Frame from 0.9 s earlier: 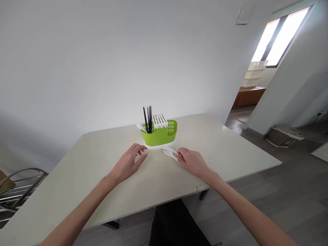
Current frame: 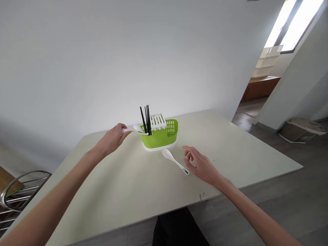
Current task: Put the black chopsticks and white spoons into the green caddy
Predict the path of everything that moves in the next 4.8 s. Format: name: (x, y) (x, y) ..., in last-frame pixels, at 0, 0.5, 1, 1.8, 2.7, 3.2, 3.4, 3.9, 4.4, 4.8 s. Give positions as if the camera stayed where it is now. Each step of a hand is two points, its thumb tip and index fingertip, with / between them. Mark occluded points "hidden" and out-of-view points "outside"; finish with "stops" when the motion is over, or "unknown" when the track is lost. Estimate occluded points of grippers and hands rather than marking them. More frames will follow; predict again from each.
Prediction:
white spoon: (133, 131) (140, 129) (138, 131) stops
white spoon: (174, 161) (174, 161) (164, 162) (147, 178) (140, 130) (141, 132) (138, 133) stops
left hand: (130, 130)/(126, 130) (143, 131)/(139, 127) (135, 136)/(134, 136) (141, 184)/(148, 171) (141, 131)/(138, 132) (144, 136)/(142, 130) (134, 145)/(131, 133) (122, 178)/(121, 164) (120, 198)/(118, 179) (116, 204)/(115, 185)
right hand: (187, 159)/(182, 150) (181, 157)/(176, 152) (171, 168)/(173, 172) (160, 178)/(160, 186) (186, 169)/(183, 162) (186, 170)/(183, 163) (186, 170)/(182, 164) (183, 171)/(182, 168) (184, 170)/(184, 167) (186, 171)/(185, 169)

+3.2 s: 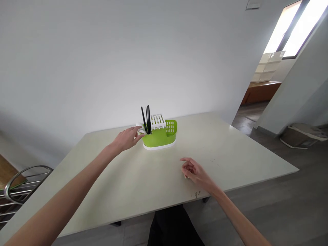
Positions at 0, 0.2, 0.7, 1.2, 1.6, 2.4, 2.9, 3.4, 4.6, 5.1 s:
left hand: (144, 134)/(142, 129) (134, 143)/(131, 132) (122, 175)/(120, 162) (119, 193)/(117, 175) (114, 199)/(114, 181) (112, 185)/(109, 173) (112, 182)/(108, 170) (111, 184)/(108, 172) (137, 109)/(132, 109) (150, 109)/(148, 119)
right hand: (183, 168)/(180, 162) (183, 169)/(180, 163) (180, 170)/(179, 167) (181, 169)/(181, 166) (183, 169)/(182, 168) (183, 169)/(182, 167) (183, 170)/(182, 168) (183, 168)/(182, 167) (181, 164)/(179, 169) (182, 162)/(181, 166)

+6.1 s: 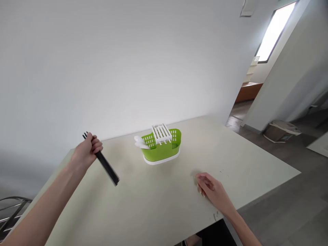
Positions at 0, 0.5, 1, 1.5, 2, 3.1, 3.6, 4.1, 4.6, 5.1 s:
bunch of black chopsticks: (102, 159) (79, 207) (85, 201) (89, 205) stops
white spoon: (140, 140) (140, 140) (140, 140) (140, 140) hidden hidden (142, 126) (124, 142) (122, 180) (122, 184)
white spoon: (140, 144) (140, 144) (140, 144) (140, 144) hidden hidden (142, 132) (115, 148) (112, 184) (113, 189)
white spoon: (144, 147) (144, 147) (144, 147) (144, 147) hidden hidden (145, 137) (116, 158) (102, 195) (104, 197)
left hand: (93, 133)/(94, 139) (95, 170)/(93, 176) (98, 168)/(94, 170) (125, 154)/(125, 147) (152, 144)/(149, 145) (150, 132)/(145, 140) (133, 113)/(130, 123) (117, 135)/(114, 146) (123, 165)/(112, 168) (125, 167)/(114, 173)

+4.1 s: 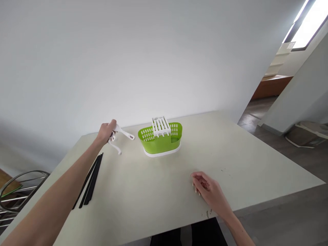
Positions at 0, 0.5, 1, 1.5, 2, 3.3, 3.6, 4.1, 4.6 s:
white spoon: (123, 132) (120, 167) (120, 170) (120, 170) (114, 173) stops
white spoon: (114, 137) (110, 170) (112, 174) (113, 176) (108, 179) stops
white spoon: (115, 146) (101, 178) (103, 181) (107, 177) (102, 178) stops
left hand: (117, 125)/(114, 135) (123, 154)/(112, 156) (125, 156)/(114, 160) (125, 152)/(117, 160) (112, 144)/(115, 151) (120, 194)/(124, 177) (124, 210)/(132, 198) (123, 217)/(131, 205) (125, 217)/(131, 203)
right hand: (194, 178)/(190, 179) (194, 180)/(192, 180) (193, 179)/(192, 180) (193, 179)/(192, 179) (194, 179)/(192, 179) (178, 159)/(172, 143) (163, 158)/(156, 144) (136, 154)/(130, 143) (121, 152)/(119, 143)

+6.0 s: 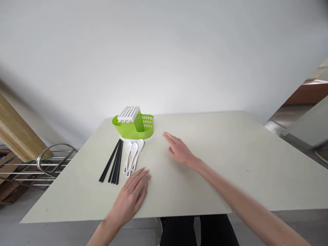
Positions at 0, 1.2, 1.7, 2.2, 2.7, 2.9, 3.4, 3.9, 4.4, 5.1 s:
green cutlery caddy: (133, 126) (139, 126) (143, 126) (147, 125) (157, 122) (172, 122) (176, 126) (158, 124) (128, 125) (129, 123)
white spoon: (138, 152) (138, 152) (138, 152) (138, 152) (138, 152) (138, 152) (138, 152) (138, 152) (138, 152) (147, 150)
white spoon: (132, 157) (132, 157) (132, 157) (132, 157) (132, 157) (132, 157) (132, 157) (132, 157) (132, 157) (140, 150)
white spoon: (127, 155) (127, 155) (127, 155) (127, 155) (127, 155) (127, 155) (127, 155) (127, 155) (127, 155) (135, 151)
left hand: (145, 188)/(153, 178) (133, 114)/(131, 109) (139, 117)/(136, 110) (145, 116)/(141, 109) (161, 110)/(156, 106) (174, 110)/(170, 105) (139, 174)/(134, 158) (138, 175)/(134, 159) (137, 176)/(133, 160) (116, 168)/(114, 156)
right hand: (171, 147)/(162, 134) (198, 163)/(198, 149) (198, 164)/(199, 149) (199, 163)/(199, 149) (199, 162)/(197, 150) (200, 162)/(198, 150) (194, 151)/(195, 134) (169, 141)/(166, 127) (142, 140)/(136, 129) (132, 171)/(129, 164)

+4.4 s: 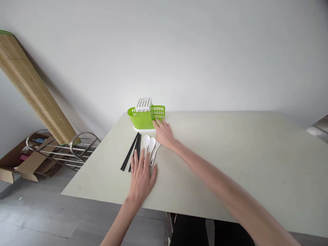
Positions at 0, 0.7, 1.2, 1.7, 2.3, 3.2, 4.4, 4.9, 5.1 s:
green cutlery caddy: (146, 117) (147, 115) (147, 115) (147, 115) (147, 115) (151, 114) (214, 116) stops
bunch of black chopsticks: (133, 150) (133, 150) (133, 150) (138, 150) (167, 156) (195, 160) stops
white spoon: (155, 151) (164, 142) (216, 144) (260, 154) (269, 159) stops
white spoon: (152, 146) (158, 143) (209, 144) (249, 152) (260, 159) stops
white spoon: (146, 143) (153, 142) (201, 144) (241, 152) (245, 153) stops
left hand: (155, 167)/(152, 151) (134, 156)/(133, 146) (132, 149)/(130, 140) (140, 151)/(137, 141) (167, 159)/(165, 147) (150, 102)/(145, 94) (232, 100)/(220, 96) (197, 133)/(194, 131) (190, 151)/(187, 151)
right hand: (159, 133)/(154, 122) (149, 162)/(146, 154) (207, 163)/(198, 153) (252, 175)/(239, 159) (251, 189)/(245, 168) (228, 190)/(227, 164) (227, 188)/(227, 161) (227, 186)/(226, 162) (225, 186)/(223, 163)

